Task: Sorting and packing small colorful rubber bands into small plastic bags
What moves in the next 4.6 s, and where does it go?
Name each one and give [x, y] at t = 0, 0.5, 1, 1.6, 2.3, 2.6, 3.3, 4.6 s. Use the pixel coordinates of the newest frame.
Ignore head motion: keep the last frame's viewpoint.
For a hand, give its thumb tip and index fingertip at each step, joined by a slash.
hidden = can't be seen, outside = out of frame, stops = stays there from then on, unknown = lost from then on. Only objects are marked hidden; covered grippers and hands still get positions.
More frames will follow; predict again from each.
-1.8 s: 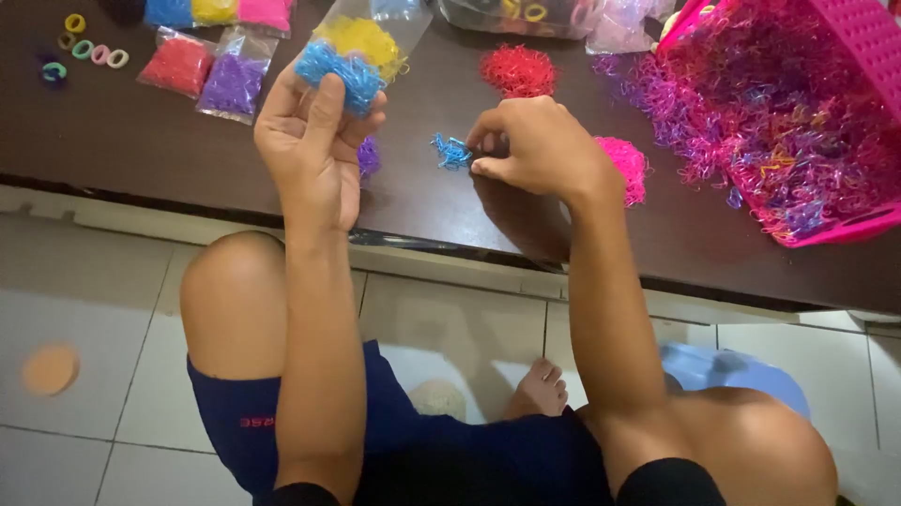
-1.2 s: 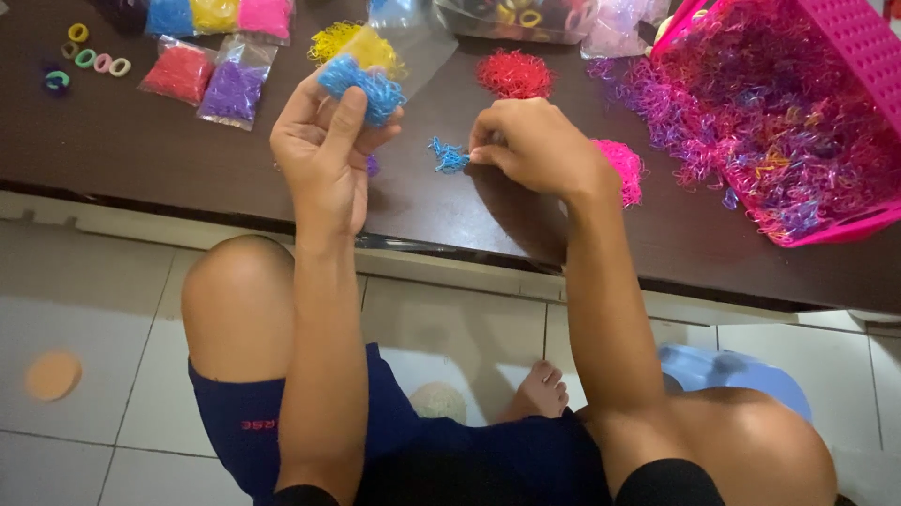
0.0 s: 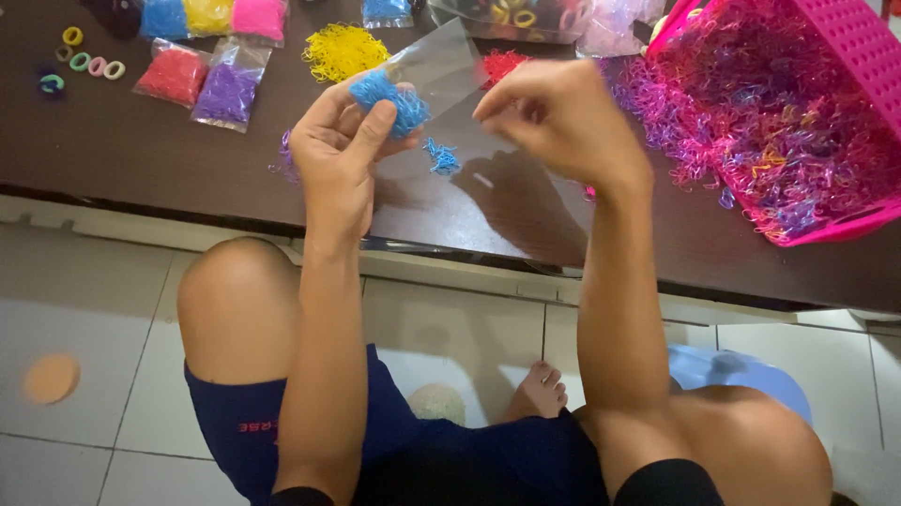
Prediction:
clear plastic bag of blue rubber bands: [414, 84] [456, 115] [450, 118] stops
left hand: [390, 110]/[382, 78] [434, 136]/[424, 96] stops
right hand: [495, 129]/[480, 113] [501, 107]/[503, 76] [478, 118]/[474, 110] [481, 129]/[474, 118] [472, 121]/[454, 120] [455, 157]/[442, 132] [454, 159]/[432, 102] [482, 106]/[474, 135]

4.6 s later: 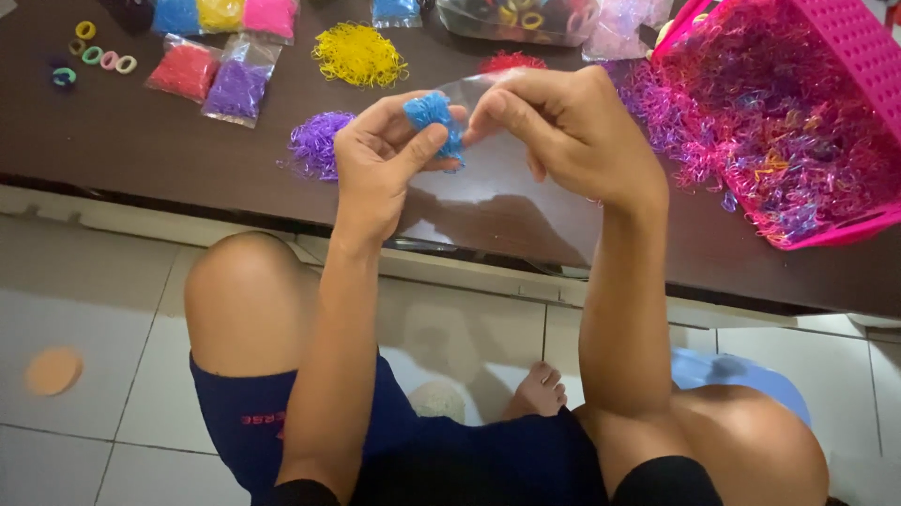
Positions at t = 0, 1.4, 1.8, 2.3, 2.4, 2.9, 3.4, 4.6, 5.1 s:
clear plastic bag of blue rubber bands: [453, 115] [400, 68] [394, 71] [424, 85] [430, 90] [404, 70] [437, 89] [457, 119] [454, 113]
small pinch of blue rubber bands: hidden hidden [461, 155] [479, 117] [492, 104] [478, 135] [466, 180] stops
left hand: [441, 136]/[433, 98] [378, 104]/[366, 72] [374, 103]/[358, 69] [404, 113]/[390, 78] [410, 117]/[394, 79] [385, 103]/[368, 72] [418, 116]/[403, 77] [448, 135]/[442, 98] [441, 130]/[434, 94]
right hand: [488, 104]/[480, 132] [470, 164]/[461, 151] [471, 157]/[469, 149] [495, 123]/[494, 110] [506, 109]/[508, 95] [494, 138]/[490, 124] [509, 89]/[513, 78] [502, 107]/[471, 118] [514, 80]/[476, 115]

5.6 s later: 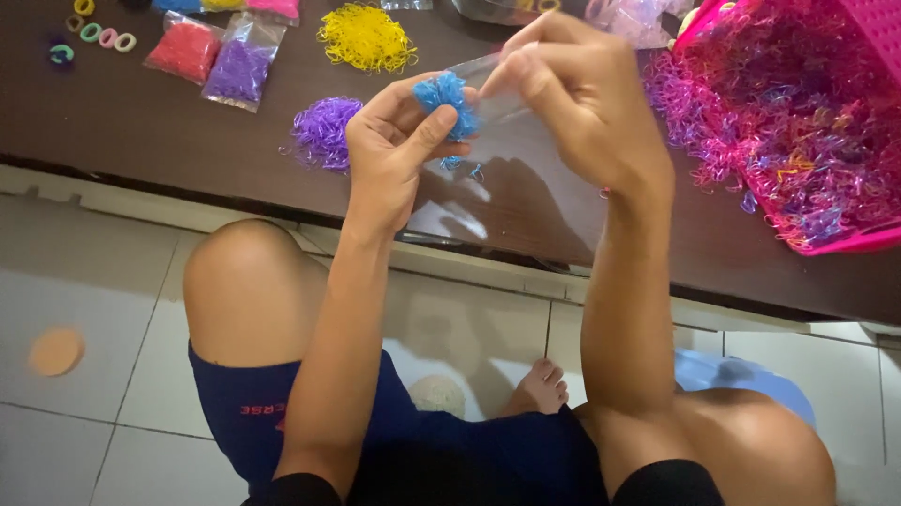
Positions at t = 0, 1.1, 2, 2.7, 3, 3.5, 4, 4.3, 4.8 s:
left hand: [450, 118]/[445, 79] [446, 115]/[438, 80] [453, 119]/[449, 86] [456, 121]/[450, 87] [455, 117]/[449, 84] [456, 122]/[452, 90] [454, 120]/[451, 89] [463, 122]/[461, 88] [454, 123]/[457, 96]
right hand: [515, 68]/[486, 89] [525, 48]/[492, 66] [488, 85]/[466, 98] [477, 87]/[462, 96] [477, 86]/[464, 94] [467, 99]/[461, 98] [470, 96]/[465, 88] [465, 107]/[451, 91] [483, 113]/[464, 88]

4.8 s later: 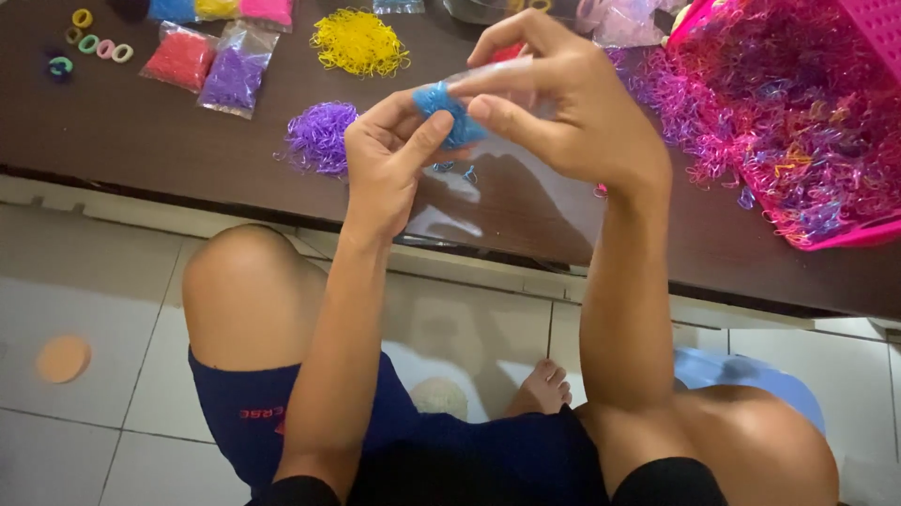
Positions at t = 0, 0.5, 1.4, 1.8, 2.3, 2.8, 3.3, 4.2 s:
clear plastic bag of blue rubber bands: [465, 107] [356, 50] [471, 93] [475, 101] [473, 110] [475, 117] [476, 111] [246, 28]
small pinch of blue rubber bands: [469, 174] [469, 174] [551, 45] hidden hidden hidden hidden hidden
left hand: [446, 124]/[448, 98] [339, 74]/[335, 51] [446, 130]/[434, 86] [450, 130]/[446, 96] [461, 137]/[456, 98] [459, 139]/[459, 107] [452, 135]/[454, 108] [243, 67]/[237, 44]
right hand: [473, 114]/[453, 90] [508, 125]/[485, 93] [555, 60]/[562, 53] [558, 73]/[523, 102] [528, 128]/[486, 123] [511, 125]/[466, 106] [538, 102]/[490, 99] [472, 157]/[460, 131]

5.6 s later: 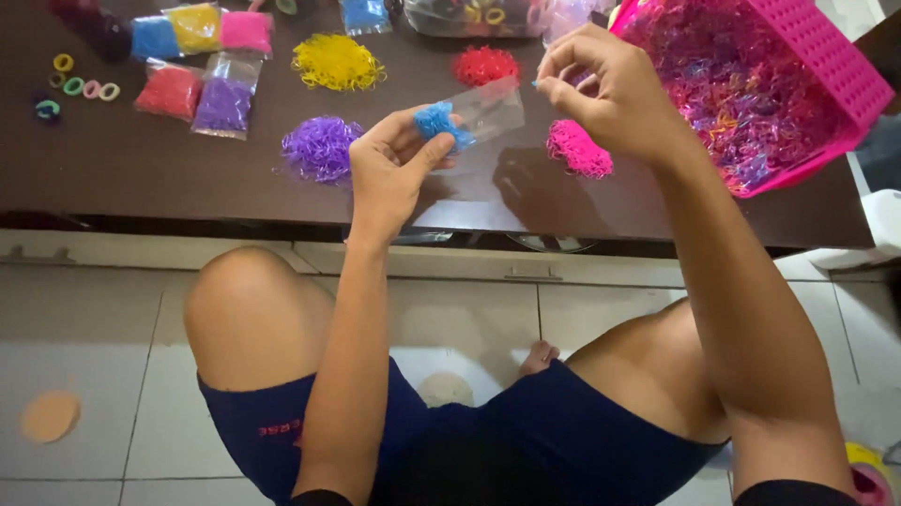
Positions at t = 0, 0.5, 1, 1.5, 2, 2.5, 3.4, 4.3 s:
clear plastic bag of blue rubber bands: [469, 117] [460, 118] [465, 132] [463, 132] [398, 84] [341, 72] [392, 86] [442, 125]
left hand: [451, 143]/[443, 111] [443, 144]/[438, 117] [454, 154]/[450, 127] [450, 154]/[447, 127] [385, 118]/[371, 89] [338, 107]/[329, 90] [380, 122]/[363, 90] [435, 145]/[427, 114]
right hand: [547, 88]/[549, 89] [543, 101]/[515, 121] [506, 139]/[468, 138] [508, 138]/[470, 131] [551, 73]/[515, 47] [448, 153]/[432, 148] [483, 77]/[482, 69] [479, 157]/[459, 141]

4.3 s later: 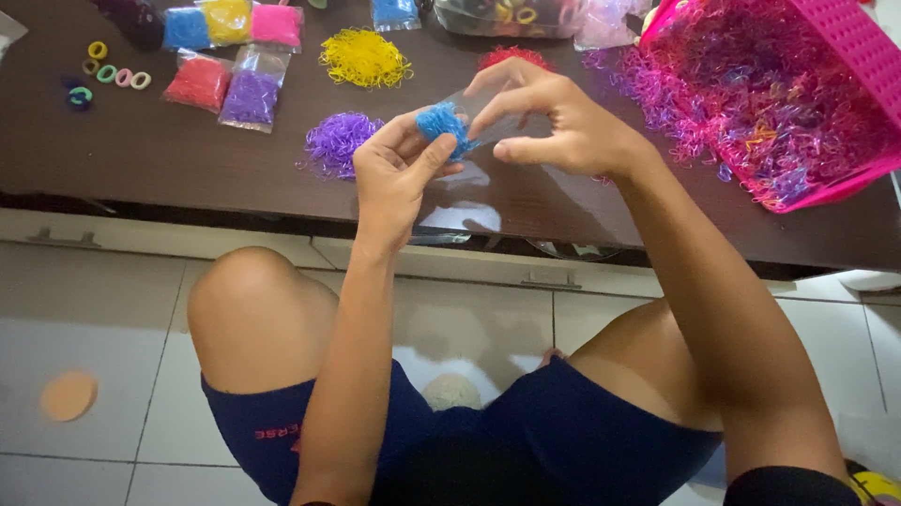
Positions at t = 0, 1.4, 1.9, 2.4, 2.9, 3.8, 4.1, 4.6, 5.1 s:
clear plastic bag of blue rubber bands: [462, 124] [472, 125] [388, 83] [343, 74] [371, 81] [463, 110] [466, 109] [474, 119] [478, 120]
left hand: [453, 144]/[446, 113] [451, 148]/[450, 124] [381, 117]/[373, 94] [335, 106]/[329, 87] [360, 112]/[350, 88] [446, 142]/[437, 113] [445, 144]/[439, 113] [456, 147]/[456, 119] [458, 149]/[460, 126]
right hand: [498, 158]/[479, 141] [487, 155]/[458, 110] [517, 95]/[502, 84] [474, 151]/[471, 149] [489, 143]/[482, 132] [510, 83]/[514, 69] [533, 78]/[496, 69] [507, 157]/[464, 117] [516, 154]/[478, 114]

